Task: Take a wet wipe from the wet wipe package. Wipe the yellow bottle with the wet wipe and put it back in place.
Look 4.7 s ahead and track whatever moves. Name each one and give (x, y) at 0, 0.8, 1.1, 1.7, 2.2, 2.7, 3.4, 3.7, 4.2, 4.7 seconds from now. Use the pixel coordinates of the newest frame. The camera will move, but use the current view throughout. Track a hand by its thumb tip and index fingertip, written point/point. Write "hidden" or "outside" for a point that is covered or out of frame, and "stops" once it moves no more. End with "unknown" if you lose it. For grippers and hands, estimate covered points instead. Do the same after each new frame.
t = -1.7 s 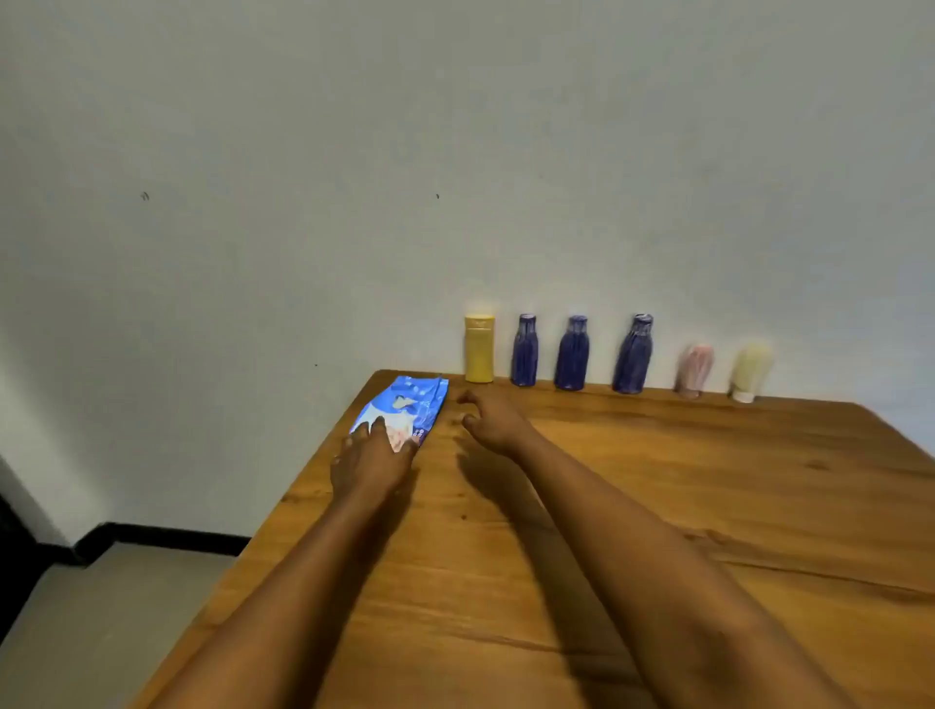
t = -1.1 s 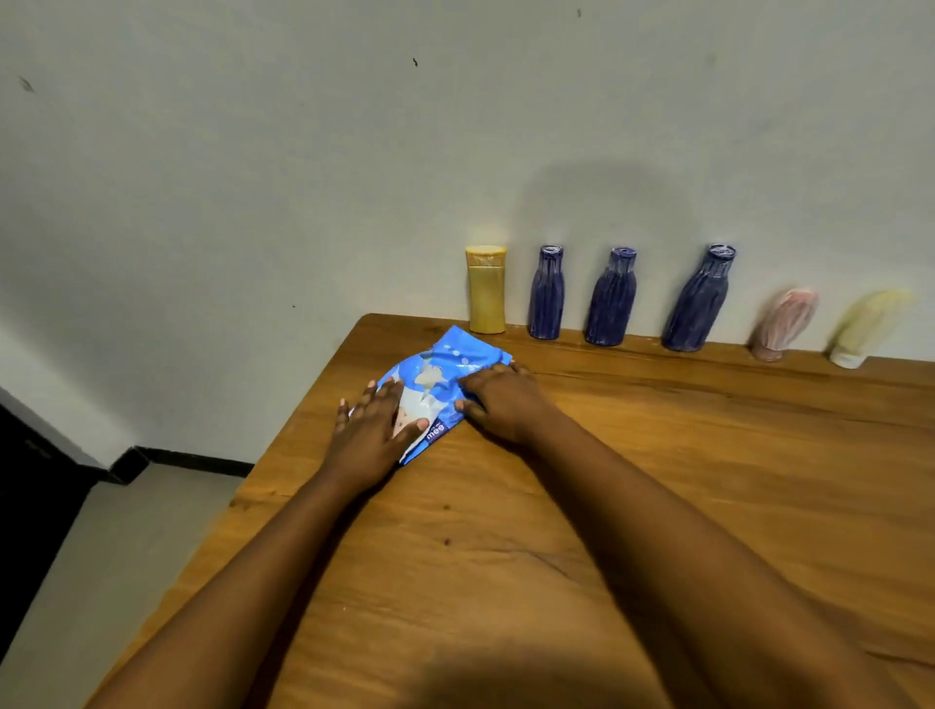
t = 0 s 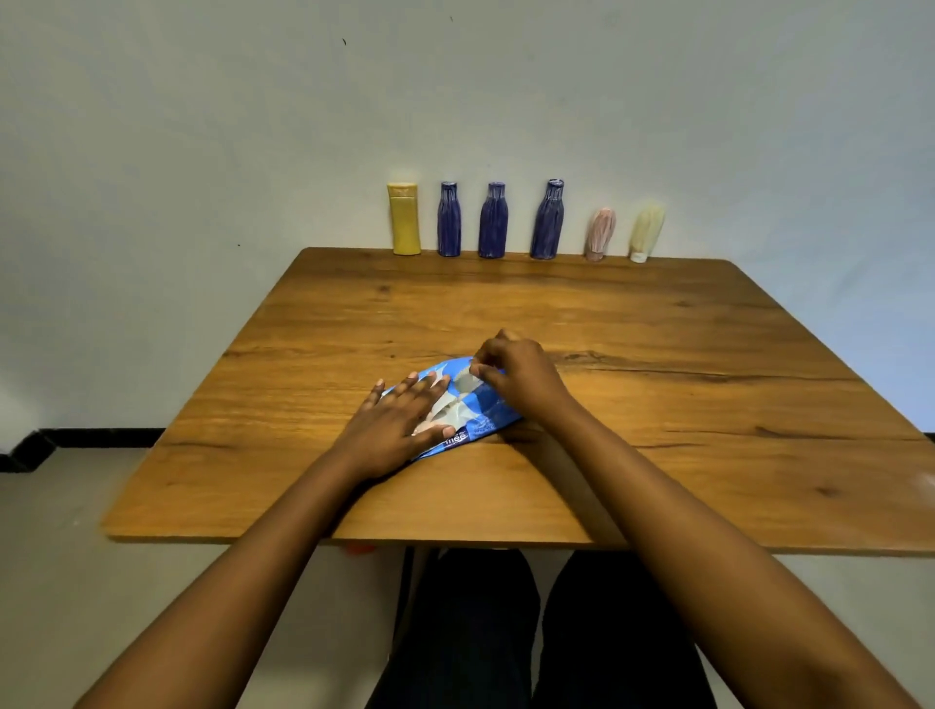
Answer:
blue wet wipe package: (459, 405) (425, 361) (358, 342) (326, 335) (324, 313) stops
white wet wipe: hidden (493, 287) (505, 343) (485, 370) (510, 311) (519, 308) stops
left hand: (452, 429)/(448, 373) (434, 386)/(405, 357) (373, 363)/(334, 350) (340, 356)/(303, 347) (411, 229)/(381, 202) (418, 208)/(391, 190) (383, 208)/(387, 167) (385, 185)/(430, 177) (383, 178)/(417, 177) (379, 194)/(407, 178)
right hand: (473, 366)/(476, 365) (518, 240)/(514, 241) (513, 331)/(519, 308) (482, 379)/(486, 362) (520, 312)/(508, 295) (527, 308)/(517, 294) stops

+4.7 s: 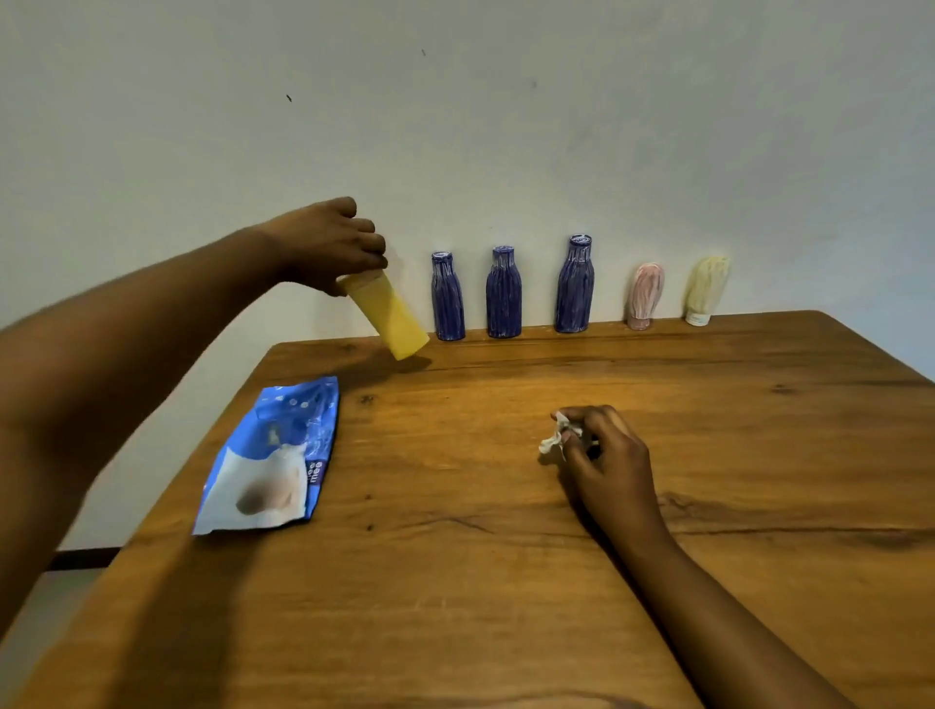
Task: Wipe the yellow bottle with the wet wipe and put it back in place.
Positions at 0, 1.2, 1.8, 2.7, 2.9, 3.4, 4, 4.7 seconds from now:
white wet wipe: (560, 436) outside (660, 707) (666, 679) (640, 693) (718, 653) (589, 694) (658, 667)
yellow bottle: (384, 310) (630, 656) (638, 648) (630, 654) (634, 654) (633, 653) (639, 648) (634, 656)
left hand: (345, 284)/(382, 258) outside/(537, 626) outside/(541, 630) outside/(544, 633) outside/(547, 633) outside/(547, 632) stops
right hand: (568, 432)/(553, 414) outside/(639, 678) outside (681, 694)/(655, 648) outside/(631, 664) (752, 676)/(715, 626) outside/(583, 673) (679, 696)/(647, 642)

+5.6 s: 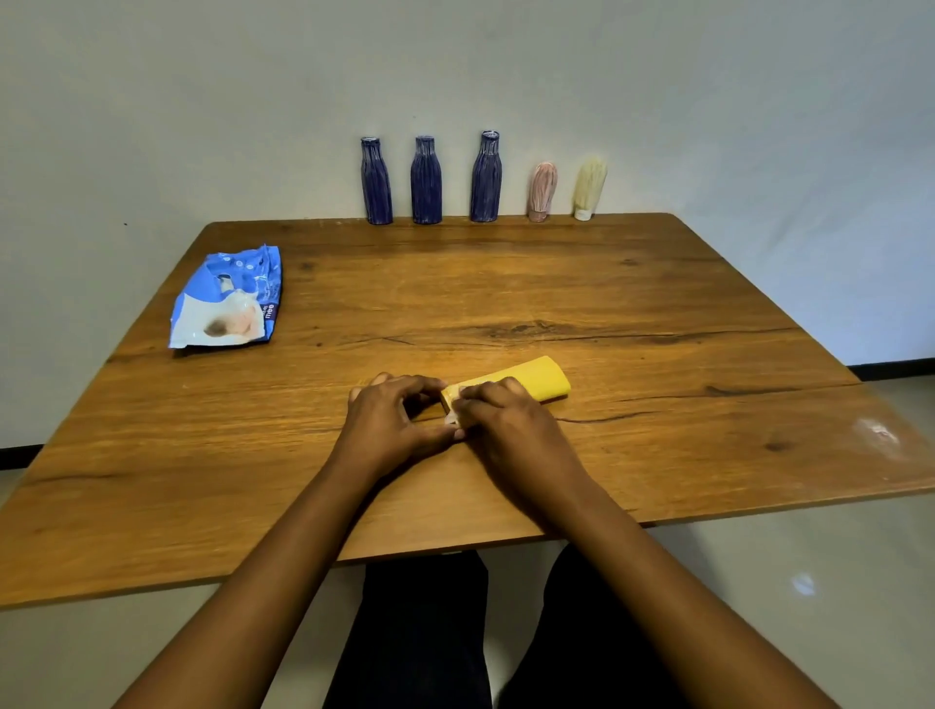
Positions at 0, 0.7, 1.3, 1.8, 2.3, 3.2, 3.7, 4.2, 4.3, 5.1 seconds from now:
white wet wipe: (453, 417) hidden hidden hidden (474, 379) (440, 397) (498, 372) hidden hidden hidden
right hand: (468, 423)/(452, 396) (497, 399)/(483, 375) (527, 393)/(510, 373) (499, 406)/(485, 385) (490, 394)/(475, 364) (459, 414)/(442, 393) (518, 382)/(504, 358) (451, 414)/(436, 385) (510, 383)/(497, 368) (543, 395)/(531, 372)

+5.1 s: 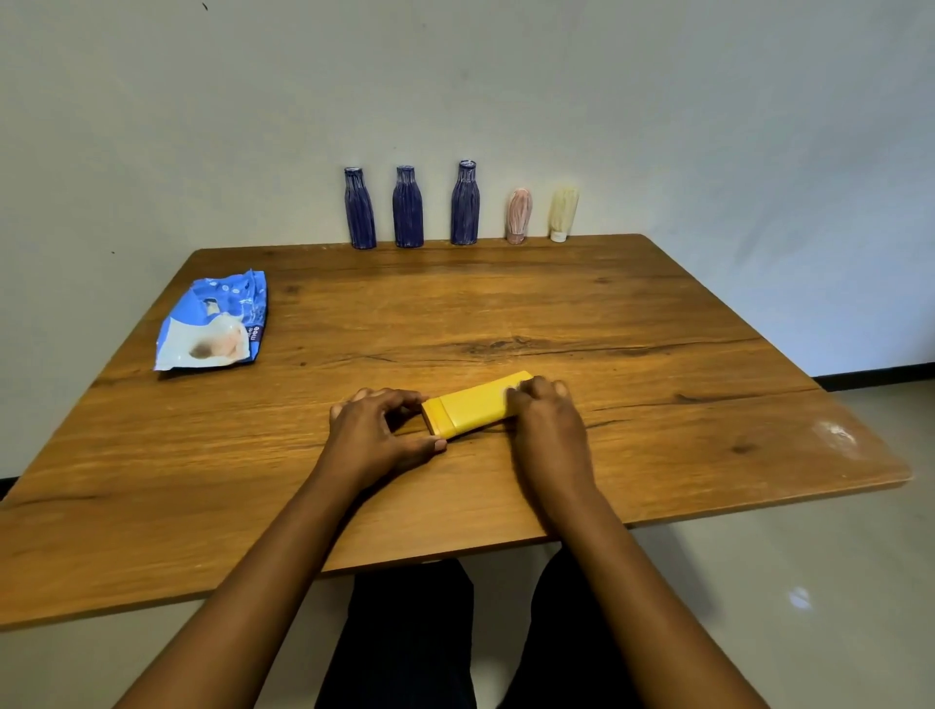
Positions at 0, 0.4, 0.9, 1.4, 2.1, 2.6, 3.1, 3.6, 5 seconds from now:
white wet wipe: hidden (506, 398) (513, 390) (463, 391) (447, 399) (451, 397) (455, 399) (515, 369) (579, 408)
yellow bottle: (482, 405) (481, 404) (486, 402) (500, 392) (503, 395) (505, 392) (508, 393) (500, 401) (515, 413)
left hand: (446, 435)/(425, 387) (445, 430)/(424, 384) (446, 407)/(430, 402) (459, 422)/(445, 402) (453, 419)/(448, 400) (458, 425)/(452, 403) (460, 428)/(451, 407) (458, 424)/(449, 407) (466, 452)/(460, 419)
right hand: (519, 405)/(508, 384) (513, 416)/(502, 392) (521, 416)/(515, 383) (468, 423)/(461, 378) (460, 444)/(449, 394) (466, 434)/(459, 389) (474, 432)/(462, 387) (533, 393)/(521, 364) (582, 409)/(582, 388)

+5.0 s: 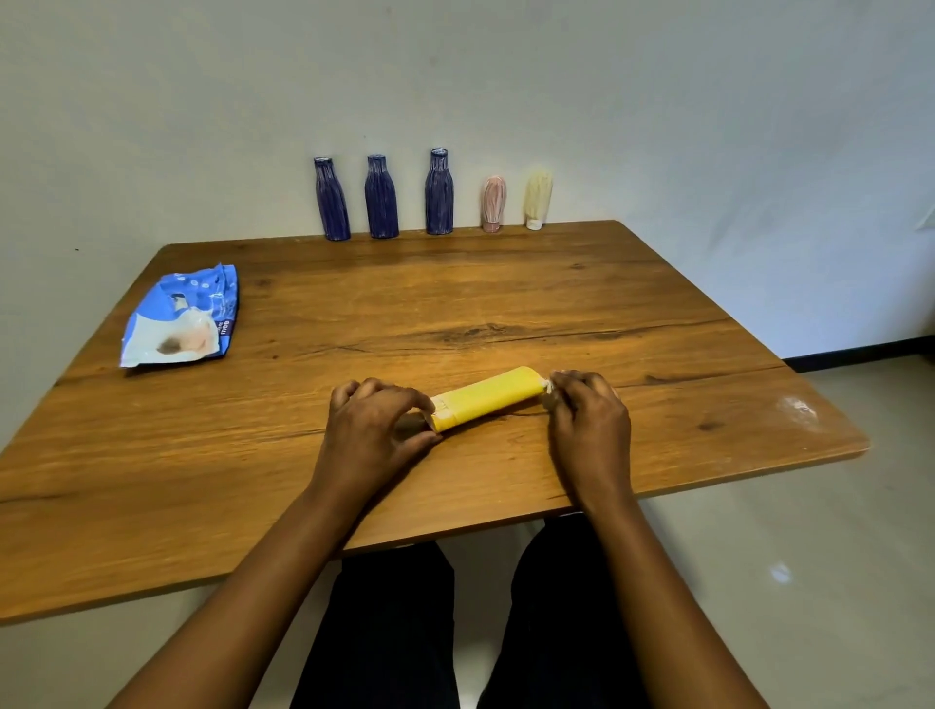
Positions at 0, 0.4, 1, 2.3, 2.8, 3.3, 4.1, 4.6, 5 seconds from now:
white wet wipe: (549, 390) (502, 407) (465, 414) (528, 400) (531, 397) hidden hidden hidden hidden
left hand: (439, 437)/(431, 405) (440, 435)/(414, 365) (438, 430)/(420, 383) stops
right hand: (553, 391)/(552, 371) (508, 398)/(498, 369) (462, 429)/(462, 397) (533, 406)/(526, 389) (543, 403)/(535, 384) (534, 401)/(518, 389) (492, 396)/(477, 380) (505, 413)/(496, 386) (456, 416)/(444, 391)

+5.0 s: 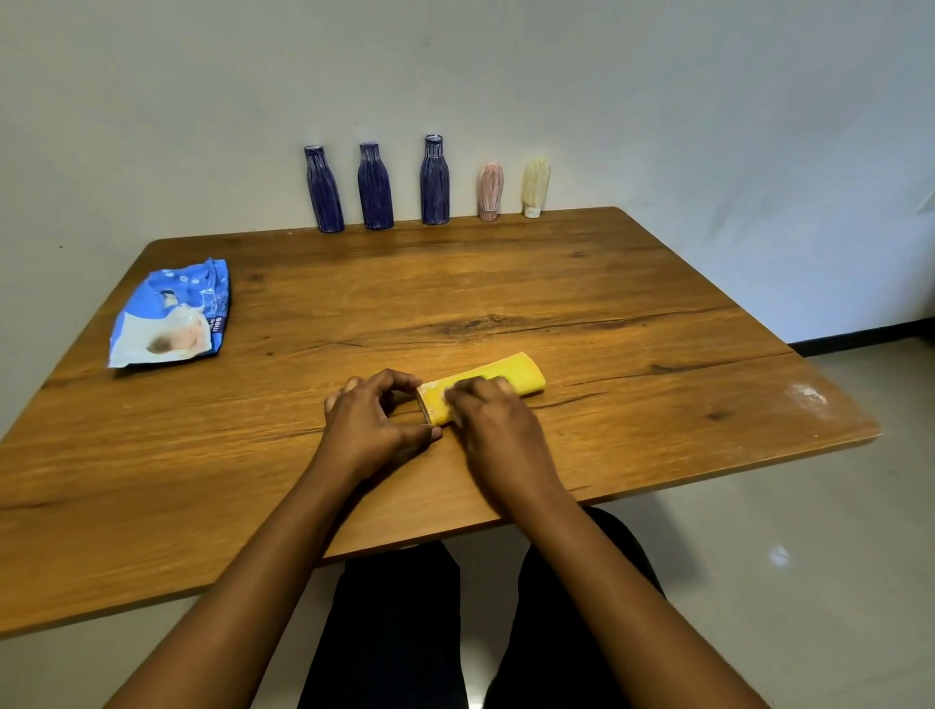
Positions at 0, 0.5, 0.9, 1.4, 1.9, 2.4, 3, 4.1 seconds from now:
right hand: (459, 412)/(446, 386) (504, 377)/(491, 372) (437, 401)/(428, 375) (452, 401)/(435, 374) (471, 389)/(457, 364) (513, 375)/(497, 357) (453, 402)/(436, 367) (471, 410)/(460, 379)

